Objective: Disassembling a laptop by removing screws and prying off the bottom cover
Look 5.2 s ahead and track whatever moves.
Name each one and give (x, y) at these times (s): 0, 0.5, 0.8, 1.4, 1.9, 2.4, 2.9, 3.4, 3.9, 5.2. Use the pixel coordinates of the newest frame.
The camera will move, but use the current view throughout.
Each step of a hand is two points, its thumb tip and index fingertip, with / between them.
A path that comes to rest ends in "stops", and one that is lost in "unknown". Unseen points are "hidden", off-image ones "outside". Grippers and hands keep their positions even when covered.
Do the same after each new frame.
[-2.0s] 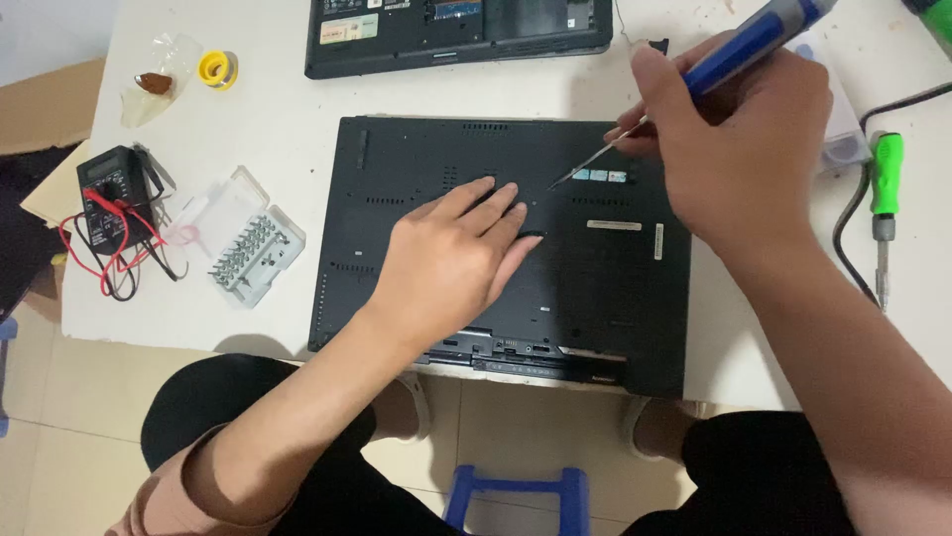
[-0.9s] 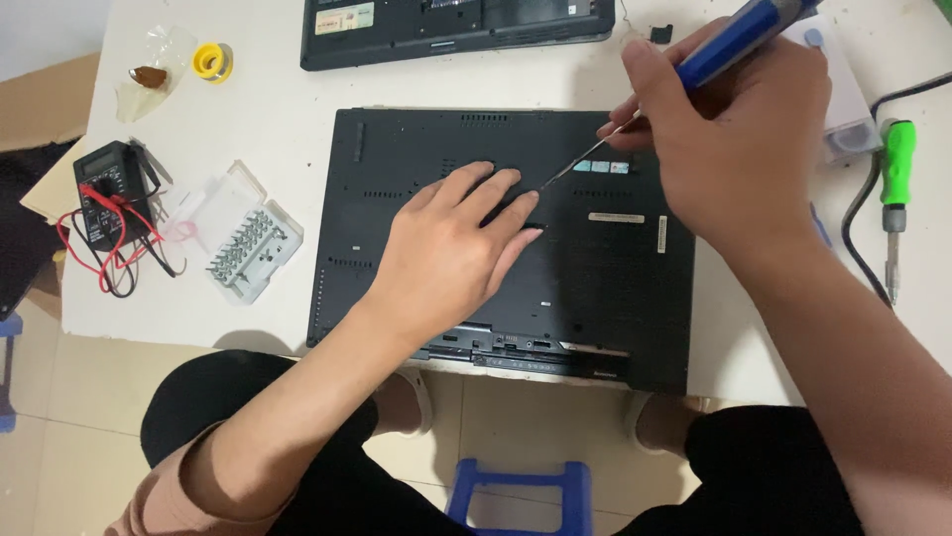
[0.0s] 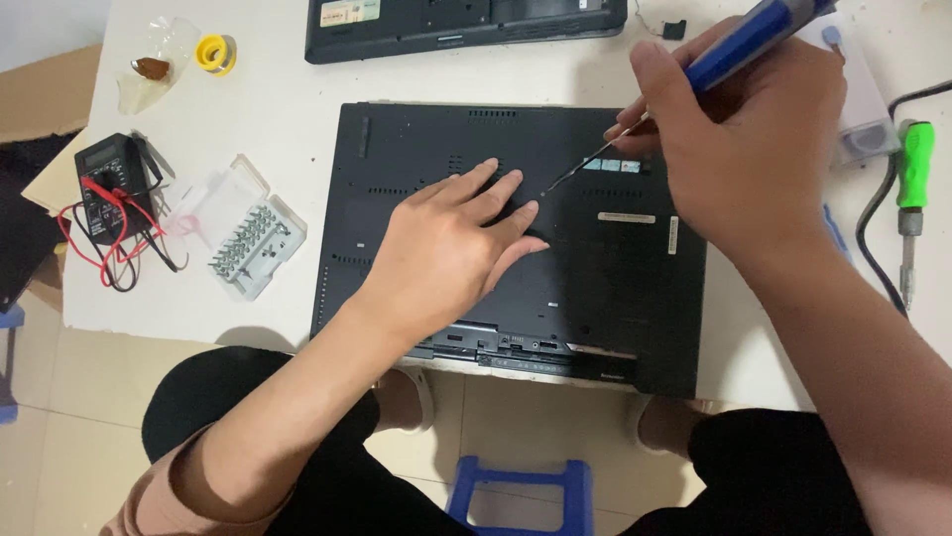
blue and grey screwdriver: (711, 69) (699, 74) (697, 76) (643, 99) (619, 77) (717, 60) (701, 70) (682, 81) (672, 83) (690, 72)
left hand: (541, 243)/(524, 214) (541, 244)/(524, 213) (540, 246)/(525, 213) (546, 235)/(528, 191) (554, 197)/(550, 193) (545, 218)/(548, 199) (541, 237)/(540, 210) (541, 239)/(535, 203) (541, 237)/(533, 206) (548, 235)/(537, 201)
right hand: (634, 46)/(650, 82) (623, 56)/(638, 97) (618, 59)/(639, 95) (553, 95)/(606, 131) (532, 87)/(599, 145) (637, 83)/(641, 93) (630, 74)/(637, 90) (606, 91)/(613, 107) (600, 97)/(607, 114) (614, 86)/(623, 95)

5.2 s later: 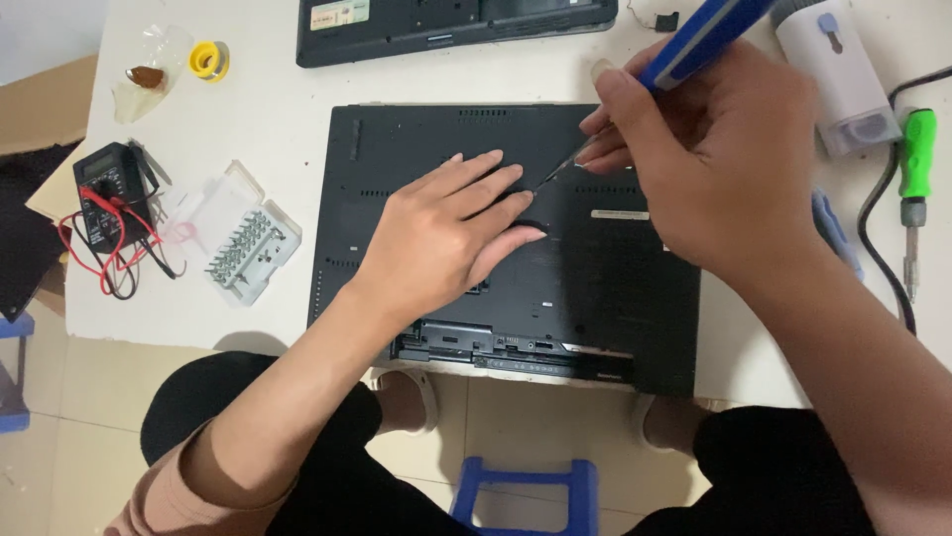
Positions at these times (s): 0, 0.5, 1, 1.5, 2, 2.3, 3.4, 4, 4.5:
blue and grey screwdriver: (672, 64) (661, 71) (641, 80) (595, 66) (682, 42) (690, 38) (628, 94) (614, 120) (629, 122)
left hand: (539, 234)/(527, 200) (541, 233)/(525, 201) (541, 232)/(526, 200) (534, 211)/(533, 180) (534, 222)/(523, 181) (532, 199)/(525, 188) (322, 165)/(321, 205) (378, 181)/(383, 180) (389, 195)/(387, 178)
right hand: (595, 81)/(606, 90) (590, 85)/(599, 103) (569, 97)/(592, 109) (518, 93)/(570, 114) (617, 37)/(615, 95) (631, 34)/(619, 84) (582, 97)/(588, 92) (569, 129)/(580, 136) (584, 132)/(595, 132)

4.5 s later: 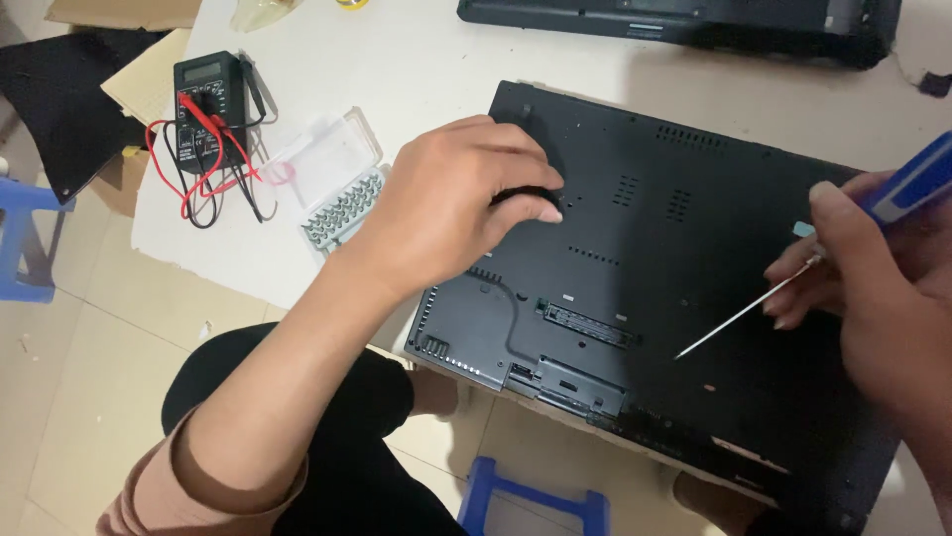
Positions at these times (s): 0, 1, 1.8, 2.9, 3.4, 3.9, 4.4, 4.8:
blue and grey screwdriver: (890, 201) (892, 202) (894, 199) (864, 193) (860, 191) (856, 191) (899, 170) (802, 151)
left hand: (558, 209)/(558, 187) (566, 184)/(556, 187) (594, 227)/(583, 201) (582, 245)/(577, 205) (578, 245)/(578, 208) (572, 221)/(573, 190) (567, 236)/(567, 205) (567, 228)/(557, 210)
right hand: (817, 195)/(825, 196) (819, 198)/(839, 186) (826, 191)/(832, 193) (799, 187)/(798, 201) (796, 188)/(803, 200) (794, 187)/(794, 201) (844, 157)/(841, 158) (742, 126)/(782, 118)

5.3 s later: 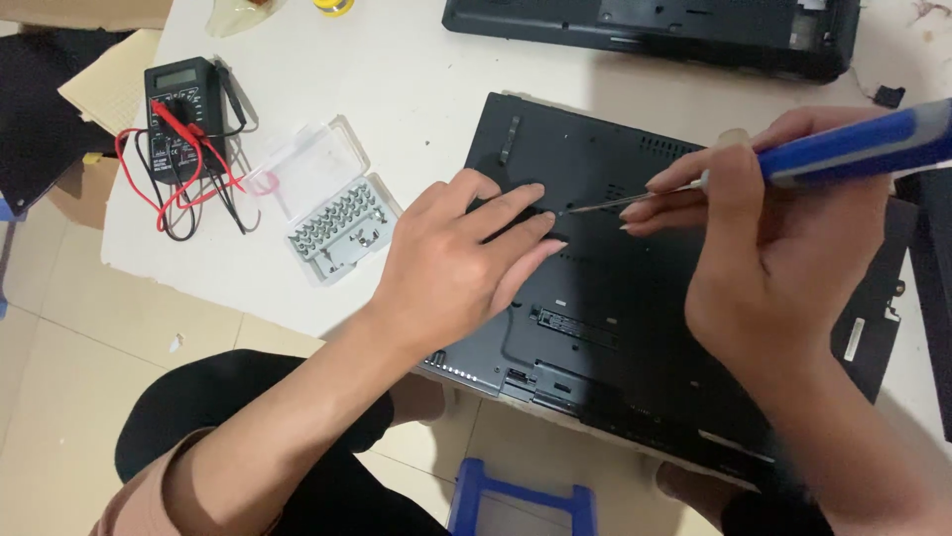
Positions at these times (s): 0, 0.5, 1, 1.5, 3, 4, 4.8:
blue and grey screwdriver: (781, 165) (773, 165) (770, 164) (764, 164) (665, 114) (626, 87) (631, 134)
left hand: (558, 239)/(547, 221) (559, 238)/(551, 220) (561, 239)/(552, 216) (560, 239)/(553, 218) (574, 229)/(567, 193) (563, 208)/(572, 204) (565, 246)/(561, 216)
right hand: (728, 139)/(757, 137) (720, 145)/(749, 137) (721, 148)/(743, 140) (718, 148)/(744, 139) (580, 148)/(646, 158) (564, 91)/(674, 101) (542, 145)/(596, 118)

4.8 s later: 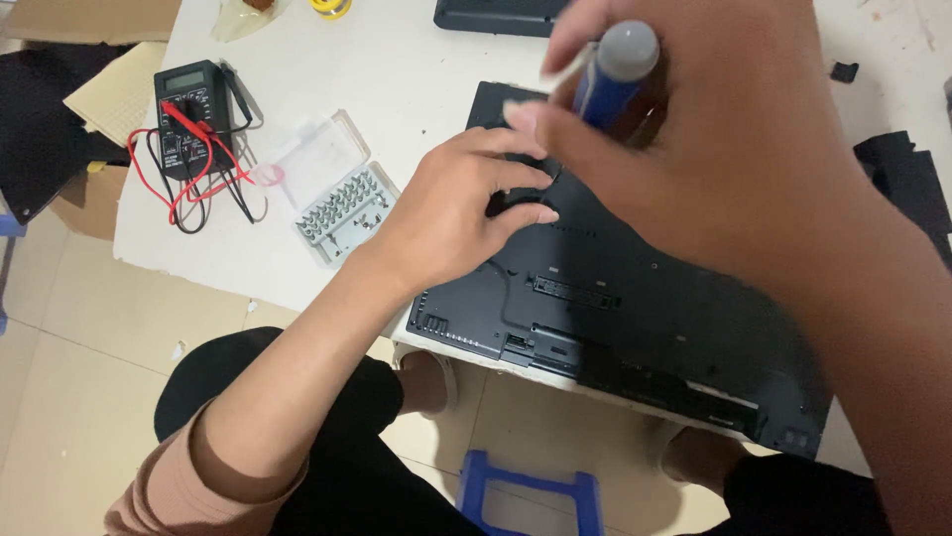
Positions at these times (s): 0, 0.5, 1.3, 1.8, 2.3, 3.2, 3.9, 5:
blue and grey screwdriver: (604, 94) (665, 41) (661, 51) (661, 49) (669, 46) (666, 48) (637, 93) (633, 93)
left hand: (554, 214)/(549, 187) (545, 216)/(543, 188) (546, 218)/(539, 190) (544, 218)/(542, 195) (543, 218)/(541, 197) (547, 217)/(551, 189) (544, 221)/(549, 195) (543, 234)/(531, 211)
right hand: (528, 109)/(573, 81) (592, 30)/(621, 46) (587, 57)/(631, 72) (585, 58)/(623, 67) (594, 45)/(633, 63) (592, 48)/(619, 82) (621, 29)/(629, 65) (613, 34)/(624, 71)

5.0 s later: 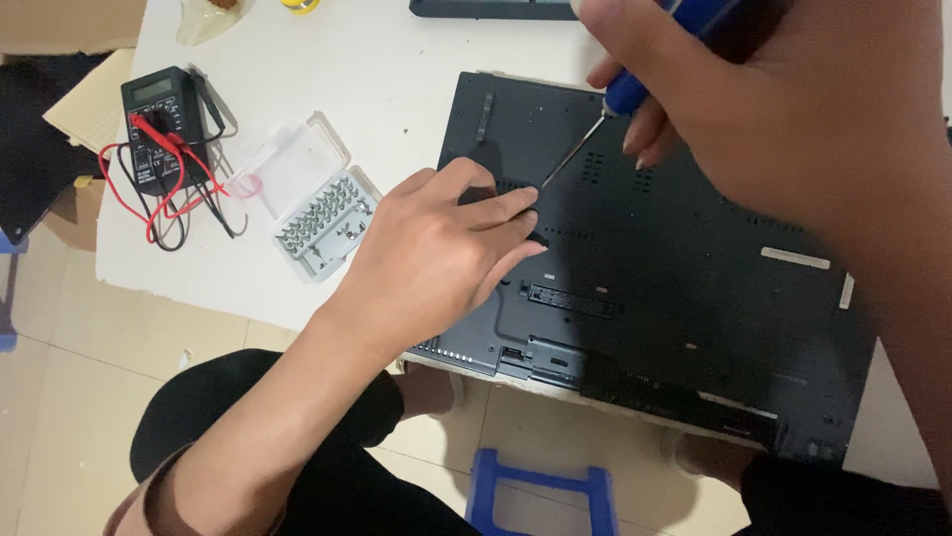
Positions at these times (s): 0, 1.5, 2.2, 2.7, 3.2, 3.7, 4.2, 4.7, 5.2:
blue and grey screwdriver: (629, 89) (647, 69) (639, 73) (637, 75) (648, 69) (643, 73) (629, 86) (633, 65) (770, 118)
left hand: (538, 246)/(523, 221) (542, 247)/(513, 233) (534, 213)/(522, 190) (537, 212)/(536, 195) (538, 216)/(540, 195) (537, 214)/(540, 197) (528, 214)/(514, 189) (534, 218)/(527, 190) (547, 244)/(533, 198)
right hand: (603, 23)/(619, 63) (650, 10)/(626, 60) (639, 6)/(617, 57) outside/(620, 55) (655, 16)/(630, 57) (648, 15)/(623, 59) (612, 11)/(612, 65) (565, 131)/(586, 91) (675, 115)/(688, 99)

